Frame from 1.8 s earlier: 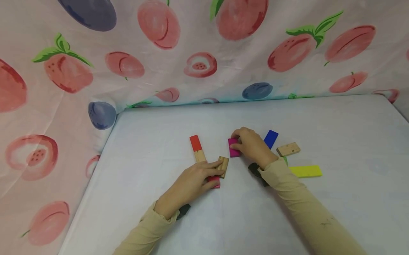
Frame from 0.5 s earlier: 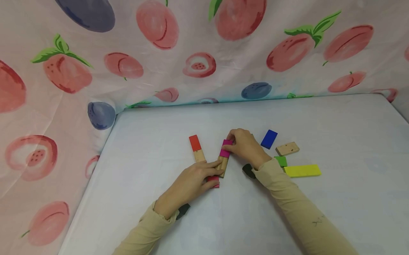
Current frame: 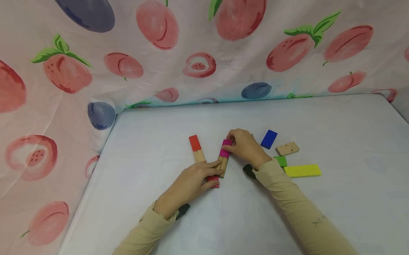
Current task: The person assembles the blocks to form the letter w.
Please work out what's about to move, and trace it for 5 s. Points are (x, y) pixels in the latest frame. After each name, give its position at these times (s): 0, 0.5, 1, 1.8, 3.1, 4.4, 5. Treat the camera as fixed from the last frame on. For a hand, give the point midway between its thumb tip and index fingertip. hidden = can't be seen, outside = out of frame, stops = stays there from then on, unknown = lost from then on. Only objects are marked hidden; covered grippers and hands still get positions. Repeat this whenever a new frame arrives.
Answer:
dark green square block: hidden hidden hidden hidden (248, 139) (239, 137) (234, 136)
right hand: (226, 146) (226, 145) (227, 143) (234, 137) (246, 140) (239, 136) (233, 137)

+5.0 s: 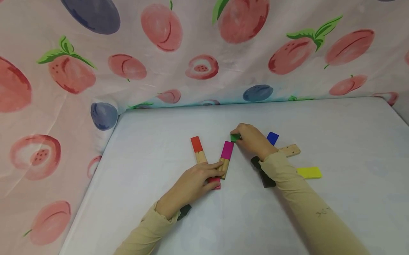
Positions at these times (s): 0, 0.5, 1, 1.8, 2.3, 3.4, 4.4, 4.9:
blue rectangular block: (272, 139) (272, 139) (272, 139) (272, 139) hidden (271, 141) (255, 146) (252, 147)
right hand: (235, 139) (233, 139) (233, 139) (243, 136) (253, 138) (267, 141) (252, 146) (249, 148)

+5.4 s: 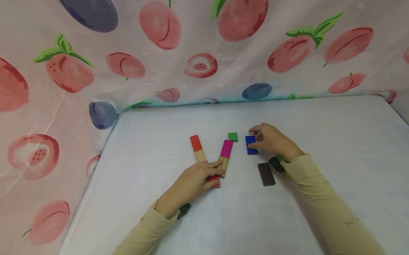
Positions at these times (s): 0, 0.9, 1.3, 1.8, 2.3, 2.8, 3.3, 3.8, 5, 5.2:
blue rectangular block: (251, 145) (246, 149) stops
right hand: (249, 139) (244, 145) (242, 145) (241, 145) (241, 144) (242, 143) (245, 147) (251, 154) (261, 167) (262, 168)

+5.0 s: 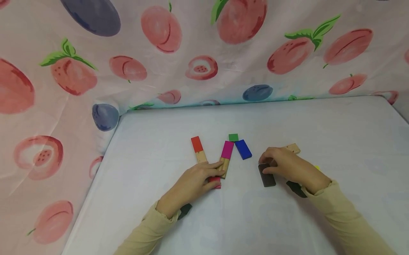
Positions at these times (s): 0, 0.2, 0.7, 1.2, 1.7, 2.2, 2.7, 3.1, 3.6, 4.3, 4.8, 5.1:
dark brown rectangular block: (267, 175) (267, 175) (266, 175) (264, 175) (261, 173) (258, 171) (258, 170) (255, 168) (253, 167) stops
right hand: (262, 168) (262, 169) (260, 168) (259, 168) (256, 165) (254, 164) (253, 162) (252, 159) stops

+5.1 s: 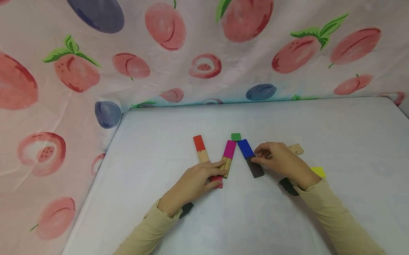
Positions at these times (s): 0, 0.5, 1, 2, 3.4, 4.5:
light green square block: hidden hidden (283, 161) (283, 163) (276, 171) (273, 180)
right hand: (255, 159) (262, 157) (270, 161) (279, 165) (273, 172) (271, 181)

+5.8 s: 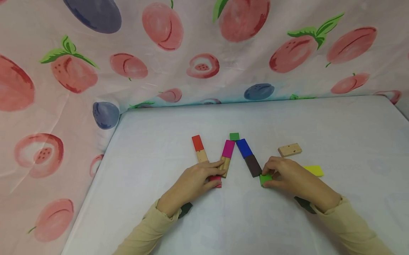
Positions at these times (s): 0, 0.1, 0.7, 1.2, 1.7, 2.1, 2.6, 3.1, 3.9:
long yellow block: (314, 171) (314, 171) (314, 171) (314, 171) (314, 171) (314, 171) (302, 171) (301, 171) (293, 168)
right hand: (264, 182) (264, 182) (265, 181) (274, 176) (288, 169) (296, 170) (299, 171) (297, 174) (287, 169)

